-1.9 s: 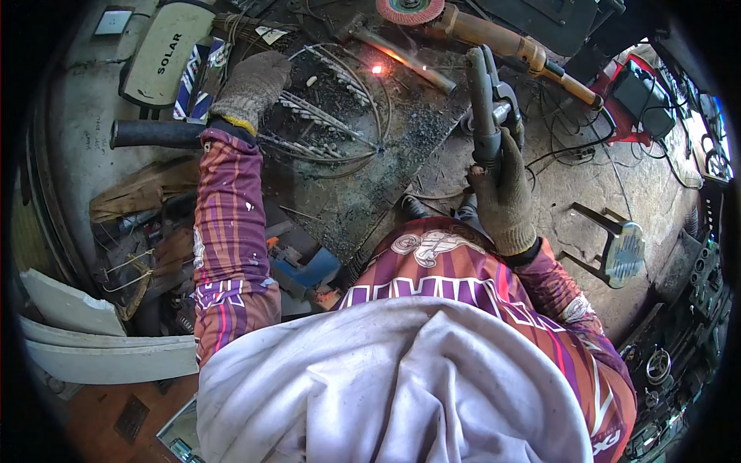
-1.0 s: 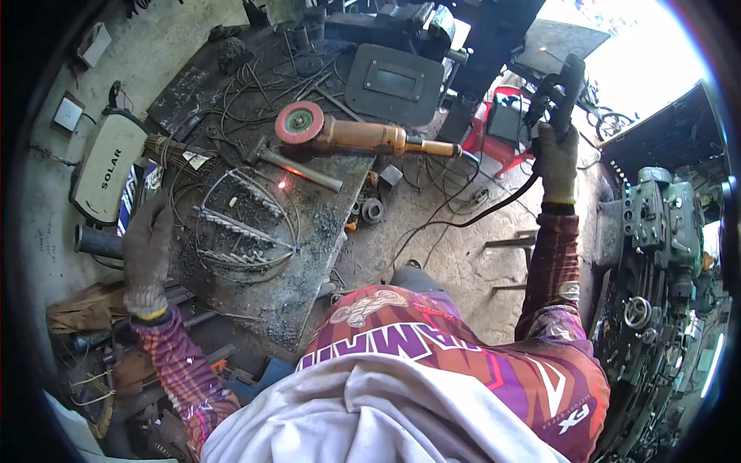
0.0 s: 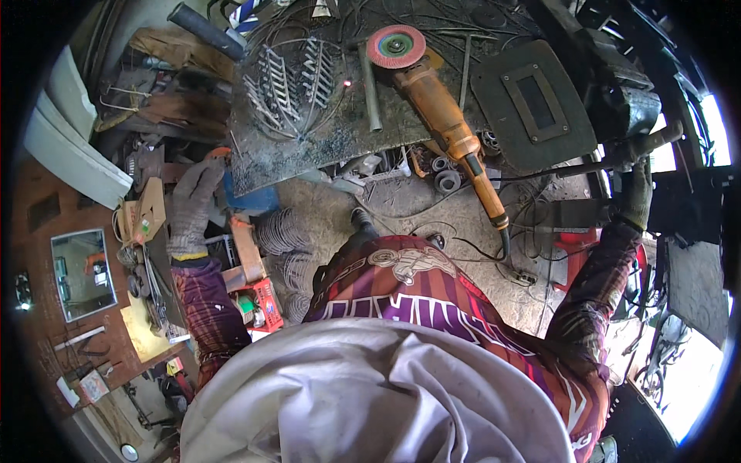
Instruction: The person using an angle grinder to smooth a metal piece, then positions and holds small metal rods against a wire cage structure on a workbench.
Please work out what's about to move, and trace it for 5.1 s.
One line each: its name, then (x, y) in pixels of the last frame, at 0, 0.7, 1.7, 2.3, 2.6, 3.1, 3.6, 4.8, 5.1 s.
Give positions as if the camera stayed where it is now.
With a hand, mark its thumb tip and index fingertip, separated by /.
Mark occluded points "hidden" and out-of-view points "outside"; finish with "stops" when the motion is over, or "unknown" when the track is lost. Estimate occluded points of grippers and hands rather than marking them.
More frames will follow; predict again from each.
orange angle grinder: (440, 113) (440, 113) (450, 87) (474, 59) (459, 57) (451, 58) (447, 81) stops
left hand: (215, 173)/(215, 162) (344, 220)/(344, 208) (308, 232)/(309, 235) (294, 252)/(295, 254) (309, 240)/(310, 242) (304, 256)/(306, 258) (307, 254)/(308, 256) (295, 48)/(294, 39) (293, 45)/(291, 46)
right hand: (634, 159)/(637, 148) (537, 248)/(535, 254) (435, 106)/(470, 69) (447, 69)/(496, 70) (434, 70)/(476, 65) (437, 52)/(475, 34) (378, 91)/(396, 72) (402, 97)/(414, 85) (403, 99)/(416, 88)

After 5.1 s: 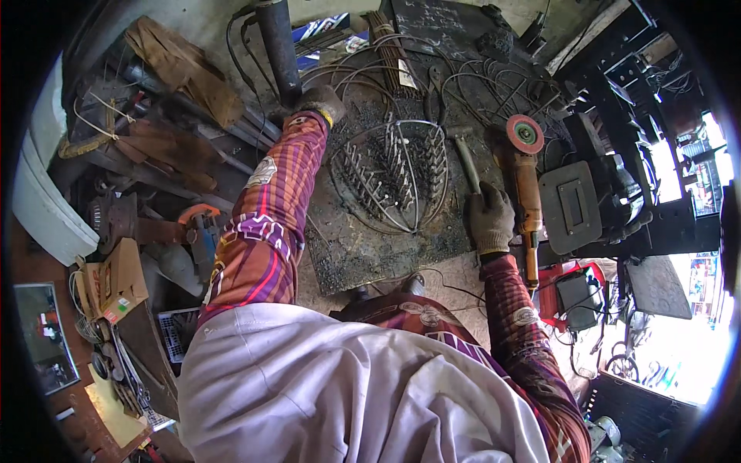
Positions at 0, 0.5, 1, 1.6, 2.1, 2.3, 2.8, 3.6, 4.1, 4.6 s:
short thin metal rod: hidden hidden hidden hidden (428, 288) (429, 287) (401, 239) (348, 149) (351, 137) (360, 140)
left hand: (333, 103)/(325, 101) (331, 107)/(327, 102) (310, 82)/(306, 65) (431, 273)/(427, 260) (433, 261)/(438, 259) (434, 255)/(437, 242) (418, 247)/(410, 229) (368, 125)/(353, 110) (367, 117)/(360, 106) (375, 118)/(365, 109)
right hand: (478, 194)/(484, 183) (473, 195)/(479, 181) (476, 189)/(492, 172) (431, 263)/(428, 258) (433, 261)/(428, 242) (445, 240)/(440, 233) (412, 277)/(415, 269) (450, 227)/(450, 214) (449, 222)/(445, 211) (457, 219)/(455, 205)

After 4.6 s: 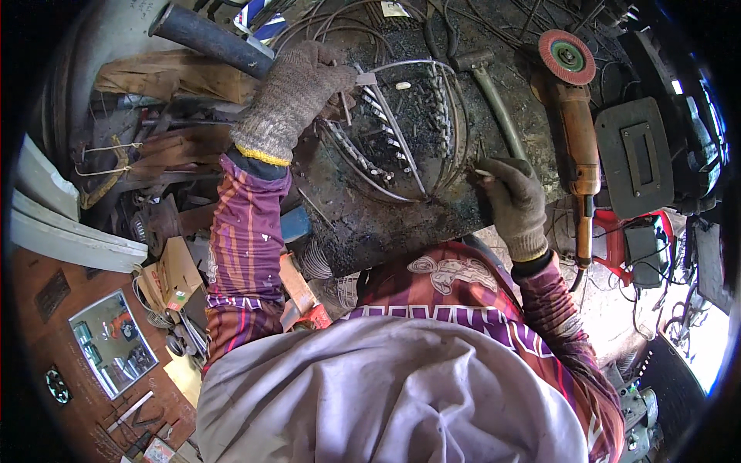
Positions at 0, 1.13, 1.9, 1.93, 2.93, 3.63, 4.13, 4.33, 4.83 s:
short thin metal rod: (344, 102) (354, 108) (344, 124) (345, 123) (350, 120) (349, 120) (352, 121) (348, 125) (354, 136)
small flat metal strip: (366, 79) (361, 79) (364, 95) (365, 96) (368, 92) (363, 92) (367, 90) (366, 93) (373, 108)
flat grey marking stone: (483, 172) hidden (479, 116) (479, 118) (442, 104) (371, 91) (432, 70) (460, 63) (453, 118)
left hand: (352, 73)/(343, 63) (347, 73)/(339, 65) (348, 88)/(342, 74) (348, 88)/(341, 74) (356, 84)/(340, 77) (352, 82)/(335, 75) (352, 85)/(339, 75) (356, 88)/(342, 80) (356, 103)/(349, 93)
right hand: (486, 181)/(482, 163) (401, 87)/(369, 78) (491, 126)/(489, 108) (492, 128)/(489, 110) (458, 115)/(453, 97) (411, 104)/(376, 86) (419, 90)/(391, 79) (488, 72)/(477, 50) (471, 130)/(465, 115)

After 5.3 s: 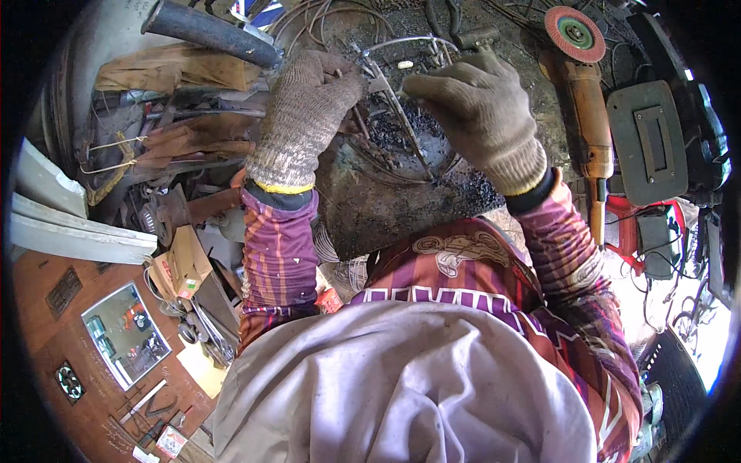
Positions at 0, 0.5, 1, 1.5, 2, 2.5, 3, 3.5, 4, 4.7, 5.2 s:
short thin metal rod: (358, 116) (358, 115) (365, 136) (365, 132) (364, 132) (368, 151) (374, 146) (372, 147) (364, 173) (383, 164) (382, 163)
small flat metal strip: (375, 86) (375, 84) (382, 104) (382, 98) (375, 100) (388, 120) (391, 113) (387, 113) (383, 139) (398, 128) (394, 127)
flat grey marking stone: (464, 96) (469, 97) (475, 97) (428, 96) (382, 98) (486, 121) (437, 133) (398, 110) (491, 153) (435, 152) hidden
left hand: (356, 80)/(341, 75) (360, 82)/(346, 75) (366, 101)/(356, 88) (368, 96)/(350, 84) (361, 97)/(346, 79) (374, 118)/(357, 102) (381, 112)/(362, 101) (375, 111)/(356, 97) (371, 136)/(349, 119) (392, 130)/(366, 110) (376, 129)/(360, 110)
right hand: (431, 99)/(411, 83) (432, 85)/(397, 71) (493, 105)/(488, 85) (447, 114)/(427, 97) (421, 107)/(396, 97) (495, 125)/(491, 107) (455, 141)/(446, 123) (427, 129)/(403, 115) (501, 157)/(498, 142) (450, 157)/(441, 140) (433, 144)/(410, 124)

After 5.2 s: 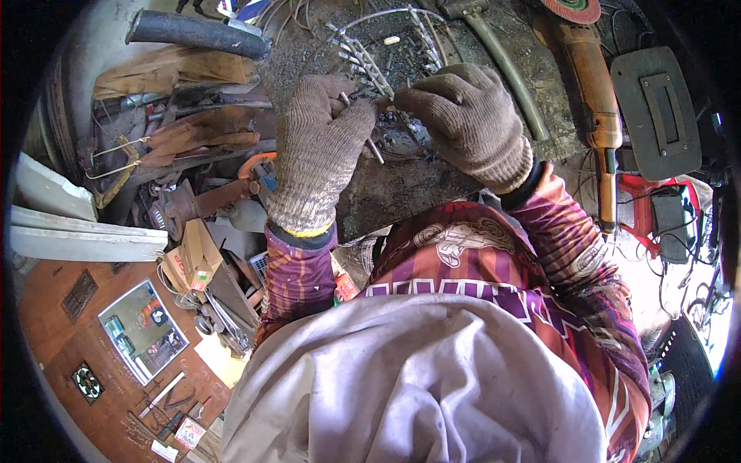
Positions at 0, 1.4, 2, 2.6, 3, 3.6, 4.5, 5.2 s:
short thin metal rod: (370, 141) (381, 158) (380, 159) (383, 176) (390, 171) (389, 171) (369, 196) hidden
small flat metal strip: (381, 103) (391, 118) (390, 118) (394, 138) (399, 131) (399, 130) (393, 187) hidden
flat grey marking stone: hidden (425, 132) (440, 135) (453, 139) (435, 143) (413, 140) hidden (470, 136)
left hand: (362, 107)/(345, 89) (383, 123)/(362, 108) (379, 123)/(357, 103) (382, 148)/(366, 126) (387, 140)/(370, 121) (391, 138)/(370, 120) (376, 185)/(369, 161) (394, 191)/(385, 168)
right hand: (421, 117)/(394, 98) (446, 145)/(432, 124) (428, 134)/(404, 116) (468, 149)/(464, 134) (452, 155)/(443, 135) (435, 155)/(422, 131) (499, 145)/(490, 123) (479, 50)/(478, 32)

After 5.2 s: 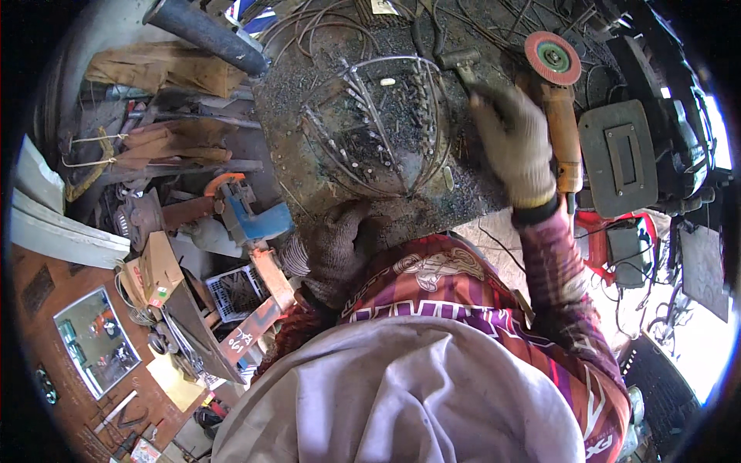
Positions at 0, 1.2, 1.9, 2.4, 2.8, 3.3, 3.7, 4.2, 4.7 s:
small flat metal strip: hidden hidden hidden (383, 204) (381, 220) stops
small white chalk piece: (387, 81) hidden hidden (370, 146) (329, 80) (328, 84) (343, 78) (355, 69) (334, 96)
left hand: (370, 224)/(364, 201) (380, 227)/(373, 210) (405, 228)/(399, 206) (376, 214)/(369, 186) (367, 228)/(360, 204) stops
right hand: (469, 103)/(471, 85) (405, 36)/(395, 23) (408, 236)/(402, 209) (403, 152)/(406, 138) (369, 73)/(386, 67) (371, 76)/(389, 66) (379, 75)/(399, 65) (394, 67)/(407, 63) (375, 92)/(392, 82)

